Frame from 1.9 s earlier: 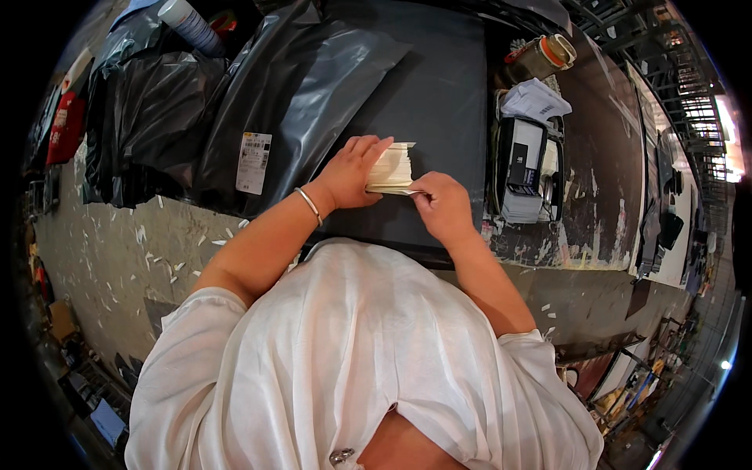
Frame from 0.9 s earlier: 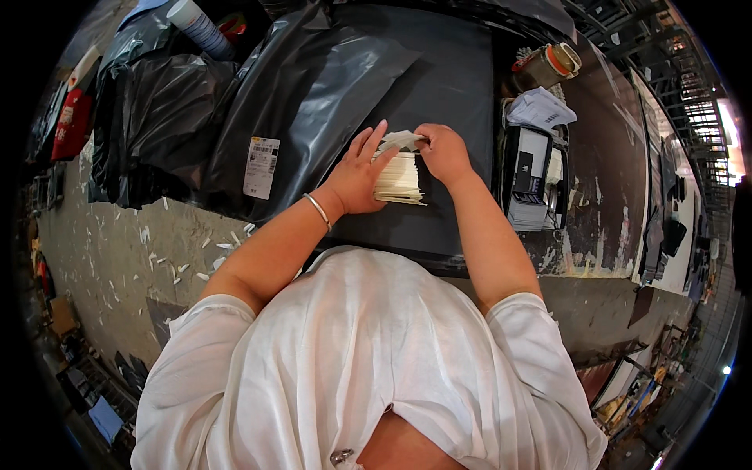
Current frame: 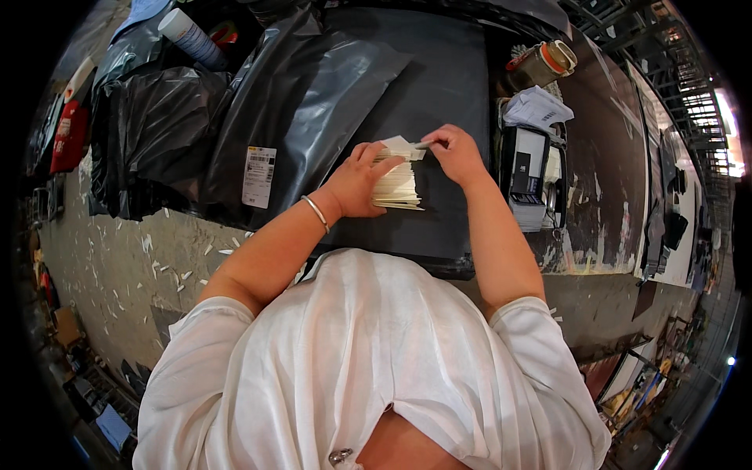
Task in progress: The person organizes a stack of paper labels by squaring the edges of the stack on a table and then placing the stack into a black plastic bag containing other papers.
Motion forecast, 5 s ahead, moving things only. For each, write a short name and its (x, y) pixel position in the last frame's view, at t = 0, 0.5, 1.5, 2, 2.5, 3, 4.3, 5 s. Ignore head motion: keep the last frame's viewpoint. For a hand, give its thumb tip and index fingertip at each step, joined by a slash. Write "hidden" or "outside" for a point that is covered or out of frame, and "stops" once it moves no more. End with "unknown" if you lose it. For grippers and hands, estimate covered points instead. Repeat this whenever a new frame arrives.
single paper label: hidden hidden hidden hidden hidden hidden (417, 199) (468, 153)
left hand: (379, 206)/(402, 160) (382, 207)/(398, 147) (374, 206)/(376, 143) (380, 207)/(381, 144) (374, 209)/(385, 147) (371, 207)/(385, 148) (375, 208)/(383, 142) (377, 204)/(386, 151)
right hand: (430, 147)/(424, 140) (410, 159)/(396, 142) (402, 156)/(392, 139) (442, 171)/(431, 147) (438, 180)/(428, 152) (413, 209)/(414, 202) (436, 211)/(439, 204) (477, 166)/(473, 163)

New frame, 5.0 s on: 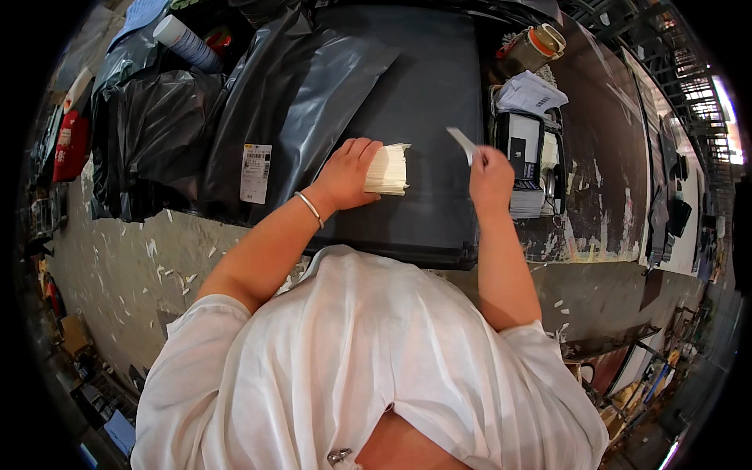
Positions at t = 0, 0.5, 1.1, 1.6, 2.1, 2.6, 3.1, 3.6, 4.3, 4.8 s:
thick stack of paper labels: (385, 169) (387, 171) (386, 172) (389, 171) (388, 175) (383, 182) stops
single paper label: hidden hidden hidden hidden hidden hidden (357, 180) (399, 139) (384, 154) hidden
left hand: (374, 196)/(380, 144) (374, 197)/(383, 141) (373, 203)/(382, 138) (372, 198)/(381, 139) (373, 195)/(382, 150) (360, 195)/(368, 157) (346, 179)/(344, 179) (373, 134)/(383, 133) (351, 168)/(352, 163) (370, 147)/(376, 145)
right hand: (471, 154)/(468, 152) (411, 151)/(395, 141) (408, 167)/(406, 138) (406, 166)/(402, 138) (378, 203)/(403, 143) (389, 211)/(399, 152) (390, 212)/(395, 155) (391, 212)/(395, 158) stops

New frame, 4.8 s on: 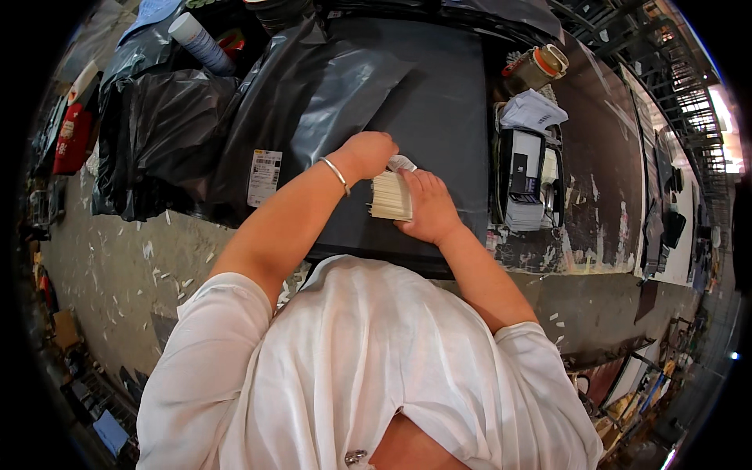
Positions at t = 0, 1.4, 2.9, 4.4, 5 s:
thick stack of paper labels: (391, 196) (395, 198) (393, 210) (406, 208) (380, 193)
left hand: (379, 159)/(384, 157) (372, 188)/(376, 162) (381, 226)/(399, 172) (395, 230)/(404, 178) (391, 218)/(380, 168)
right hand: (399, 220)/(400, 173) (399, 224)/(402, 172) (396, 234)/(403, 174) (393, 237)/(421, 177) (384, 237)/(399, 173)

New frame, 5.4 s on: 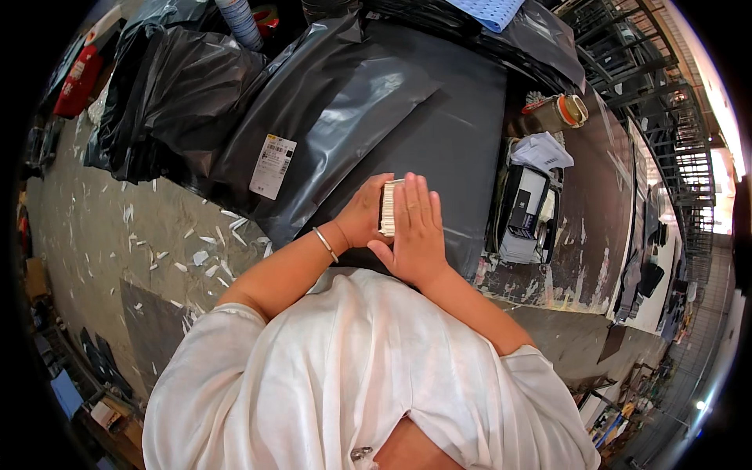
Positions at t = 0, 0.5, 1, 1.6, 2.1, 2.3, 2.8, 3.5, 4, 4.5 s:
thick stack of paper labels: (389, 209) (406, 207) (399, 208) (400, 208) (406, 220) (408, 224) (205, 209) (131, 191) (115, 187) (119, 189)
black plastic bag of labels: (188, 96) (188, 96) (188, 96) (188, 96) (188, 96) (188, 96) (188, 96) (211, 116) (204, 110) (199, 116)
left hand: (399, 233)/(393, 179) (392, 227)/(407, 180) (383, 223)/(399, 176) (384, 230)/(399, 180) (393, 239)/(404, 193) (392, 244)/(401, 202) (216, 242)/(205, 179) (123, 214)/(135, 170) (108, 209)/(120, 161) (112, 211)/(127, 165)
right hand: (366, 243)/(396, 186) (423, 218)/(461, 178) (386, 264)/(403, 220) (393, 259)/(410, 216) (431, 255)/(454, 217) (433, 252)/(453, 214) (357, 194)/(354, 157) (219, 133)/(241, 98) (205, 107)/(215, 101) (202, 153)/(209, 156)

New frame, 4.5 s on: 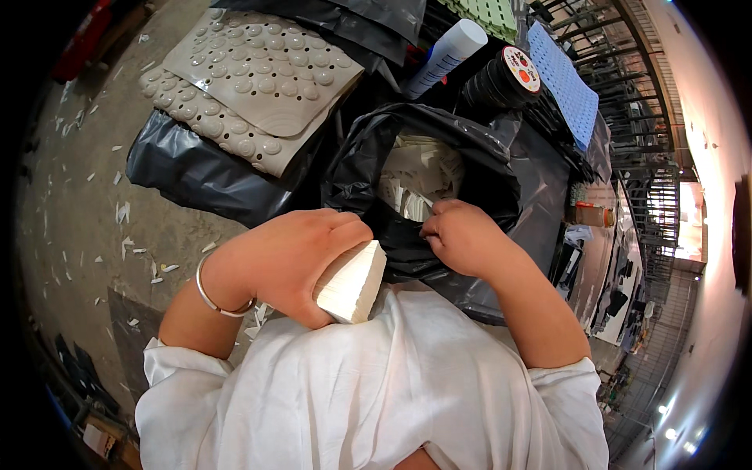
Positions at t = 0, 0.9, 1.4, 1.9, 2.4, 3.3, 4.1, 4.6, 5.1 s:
thick stack of paper labels: (350, 282) (357, 277) (360, 281) (362, 281) (368, 266) (520, 318) (498, 280) stops
small bundle of paper labels: hidden hidden (405, 197) (414, 184) (538, 204) (499, 238) (512, 258) stops
left hand: (330, 310)/(362, 248) (338, 310)/(371, 250) (341, 309)/(371, 251) (343, 311)/(371, 250) (345, 348)/(389, 224) (528, 353)/(511, 289) (486, 288)/(508, 264) (484, 288)/(515, 262) (488, 286)/(514, 254)
right hand: (435, 237)/(429, 236) (429, 210)/(399, 207) (437, 206)/(408, 200) (419, 192)/(407, 163) (577, 195)/(538, 169) (500, 246)/(508, 231) (509, 263)/(512, 247) (516, 263)/(520, 261) (514, 268)/(519, 269)

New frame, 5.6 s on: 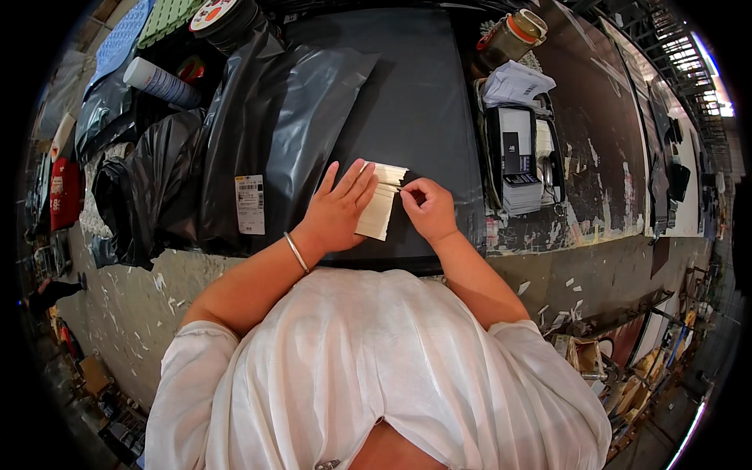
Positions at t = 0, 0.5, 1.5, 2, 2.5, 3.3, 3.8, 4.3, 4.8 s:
thick stack of paper labels: (378, 208) (376, 204) (378, 204) (379, 210) (388, 196) (123, 327) (129, 321) (126, 309) (127, 306)
left hand: (366, 230)/(375, 178) (362, 232)/(368, 175) (360, 234)/(382, 165) (364, 234)/(388, 166) (376, 227)/(416, 176) (115, 354)/(118, 277) (117, 343)/(128, 279) (115, 333)/(126, 267) (113, 327)/(127, 263)
right hand: (404, 195)/(407, 190) (377, 211)/(396, 168) (393, 201)/(415, 163) (387, 204)/(404, 165) (429, 200)/(449, 166) (154, 204)/(149, 180) (181, 152)/(171, 125) (173, 119)/(175, 107) (151, 130)/(162, 116)

